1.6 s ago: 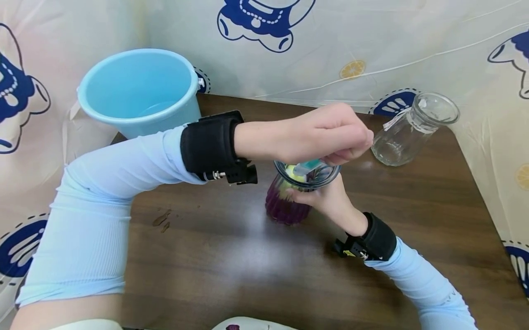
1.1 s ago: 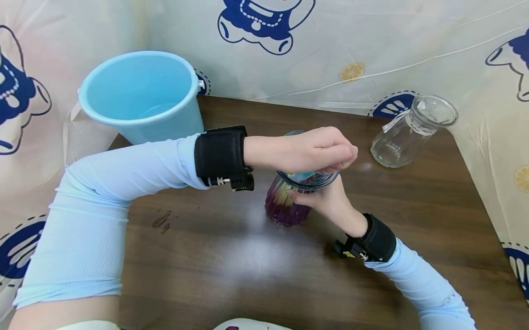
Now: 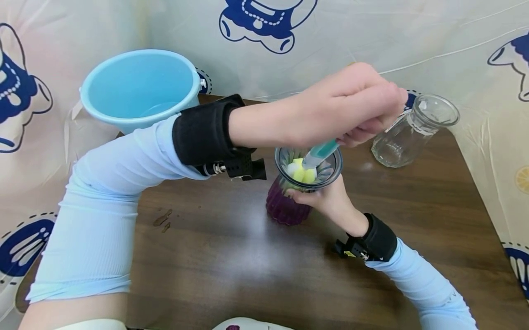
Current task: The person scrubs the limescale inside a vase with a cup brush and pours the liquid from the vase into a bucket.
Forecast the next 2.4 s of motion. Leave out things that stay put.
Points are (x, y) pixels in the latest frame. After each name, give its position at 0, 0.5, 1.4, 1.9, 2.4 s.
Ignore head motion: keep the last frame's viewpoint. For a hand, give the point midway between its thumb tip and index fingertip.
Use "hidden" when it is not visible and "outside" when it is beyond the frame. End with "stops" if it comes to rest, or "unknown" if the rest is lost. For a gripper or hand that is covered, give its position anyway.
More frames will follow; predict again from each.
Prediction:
teal-handled sponge cup brush: (317, 155) (310, 161) (302, 166) hidden hidden
left hand: (371, 110) (355, 116) (332, 122) unknown

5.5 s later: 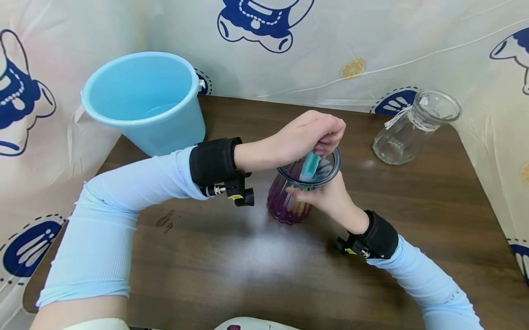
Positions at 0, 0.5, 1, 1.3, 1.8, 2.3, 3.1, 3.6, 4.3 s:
teal-handled sponge cup brush: (308, 171) (300, 143) (297, 152) (295, 166) (302, 171) (304, 160) (309, 139) (301, 155) (297, 159)
left hand: (323, 130) (303, 81) (289, 114) (298, 140) (317, 147) (324, 127) (335, 77) (332, 105) (317, 108)

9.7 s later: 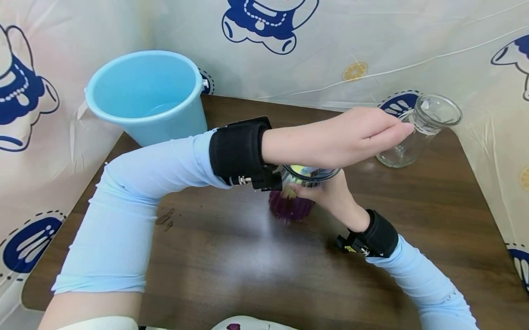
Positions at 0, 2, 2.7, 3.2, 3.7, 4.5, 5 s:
teal-handled sponge cup brush: (306, 171) (304, 141) (304, 162) stops
left hand: (384, 140) (297, 67) (306, 127) (305, 111) unknown

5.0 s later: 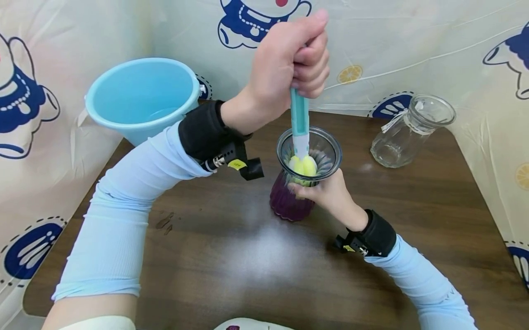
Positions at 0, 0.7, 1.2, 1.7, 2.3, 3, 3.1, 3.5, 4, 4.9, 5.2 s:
teal-handled sponge cup brush: (300, 162) (302, 158) (304, 169) (303, 173) (286, 189) (283, 191) (286, 189) (303, 169) (306, 147) (303, 165) (301, 153)

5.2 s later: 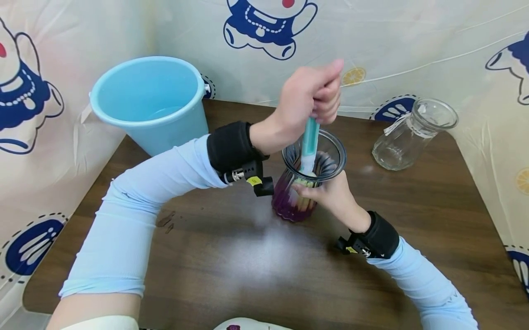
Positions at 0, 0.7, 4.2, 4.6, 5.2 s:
teal-handled sponge cup brush: (308, 154) (309, 144) hidden (197, 139) (186, 178)
left hand: (317, 81) (331, 68) unknown

